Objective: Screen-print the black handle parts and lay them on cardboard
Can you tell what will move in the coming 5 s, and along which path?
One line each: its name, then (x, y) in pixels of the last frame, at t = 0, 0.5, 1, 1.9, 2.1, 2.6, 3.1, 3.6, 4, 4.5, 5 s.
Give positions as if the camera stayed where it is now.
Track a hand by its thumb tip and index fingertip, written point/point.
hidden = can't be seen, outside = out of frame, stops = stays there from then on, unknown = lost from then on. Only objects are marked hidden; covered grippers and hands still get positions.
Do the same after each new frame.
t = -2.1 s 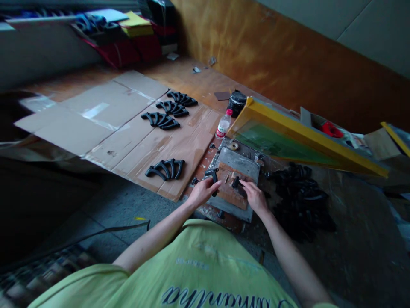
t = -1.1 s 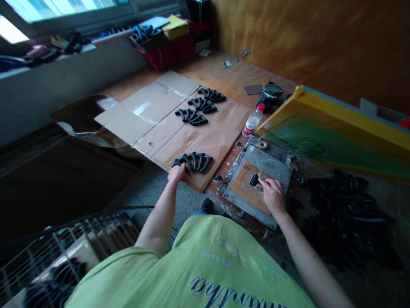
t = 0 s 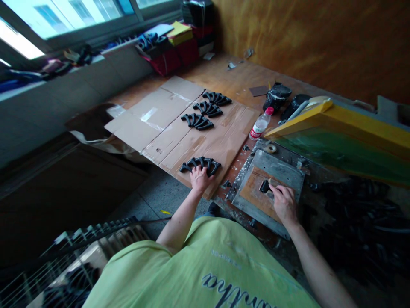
black curved handle part: (186, 168) (173, 140) (173, 129) stops
bunch of black handle parts: (206, 165) (190, 141) (187, 134) stops
yellow-edged screen printing frame: (346, 145) (346, 145) (346, 145) (346, 145) (346, 145) (381, 166) (272, 192) (269, 189) (269, 189) (270, 190) (286, 198)
small squeegee: hidden hidden hidden hidden hidden hidden (284, 169) (280, 172) (280, 172) (282, 173) (291, 162)
left hand: (213, 177)/(207, 170) (197, 151)/(191, 145) (190, 146)/(187, 137) (240, 166)/(238, 157) (259, 150)/(255, 143) (285, 113)/(286, 139) (246, 185)/(243, 173) (242, 184)/(241, 176) (242, 184)/(241, 176) (242, 184)/(240, 177) (252, 174)/(250, 171)
right hand: (276, 193)/(268, 186) (276, 193)/(269, 185) (275, 194)/(268, 185) (275, 194)/(268, 186) (273, 191)/(268, 184) (261, 195)/(262, 183) (300, 176)/(309, 162) (284, 183)/(285, 181) (277, 181)/(275, 179) (279, 194)/(273, 193) (314, 164)/(322, 153)

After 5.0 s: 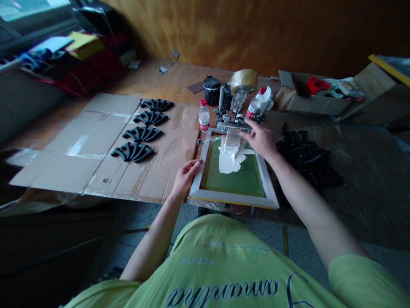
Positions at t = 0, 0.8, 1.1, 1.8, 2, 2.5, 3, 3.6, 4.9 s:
black curved handle part: hidden (224, 163) (221, 164) (217, 168) (216, 167) (219, 166) (221, 164) (217, 162) (217, 167)
yellow-edged screen printing frame: (233, 169) (259, 114) stops
left hand: (199, 162)/(202, 161) (230, 174)/(229, 175) (229, 171)/(230, 174) (224, 175)/(223, 179) (223, 174)/(222, 178) (225, 173)/(224, 177) (229, 170)/(226, 174) (225, 166)/(222, 171) (221, 171)/(217, 176)
right hand: (246, 134)/(249, 123) (231, 168)/(234, 172) (228, 172)/(230, 175) (223, 178)/(224, 180) (222, 178)/(224, 179) (223, 177)/(225, 178) (225, 173)/(226, 175) (226, 172)/(226, 170) (260, 130)/(258, 131)

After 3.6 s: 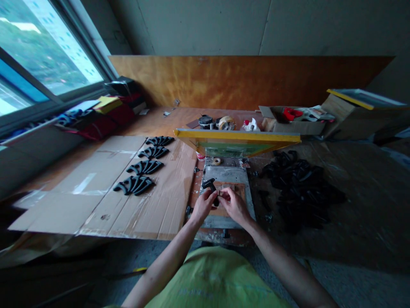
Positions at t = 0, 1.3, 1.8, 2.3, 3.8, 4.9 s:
black curved handle part: (211, 187) (212, 194) (213, 196) stops
yellow-edged screen printing frame: (236, 144) (236, 144) (236, 144) (236, 144) (224, 196) (230, 160)
white tissue: hidden hidden hidden hidden (222, 190) (240, 189)
right hand: (220, 196)/(220, 194) (252, 154)/(250, 155) unknown

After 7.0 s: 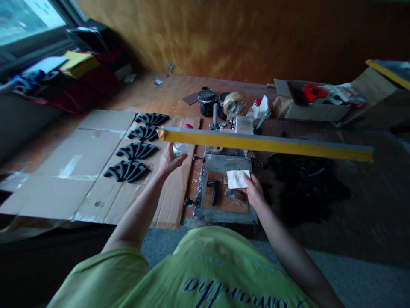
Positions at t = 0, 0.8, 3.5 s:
clear plastic bottle with red cap: hidden (209, 191) (199, 127)
right hand: (244, 174)/(242, 173) (238, 181)/(237, 178) (245, 179)/(246, 176)

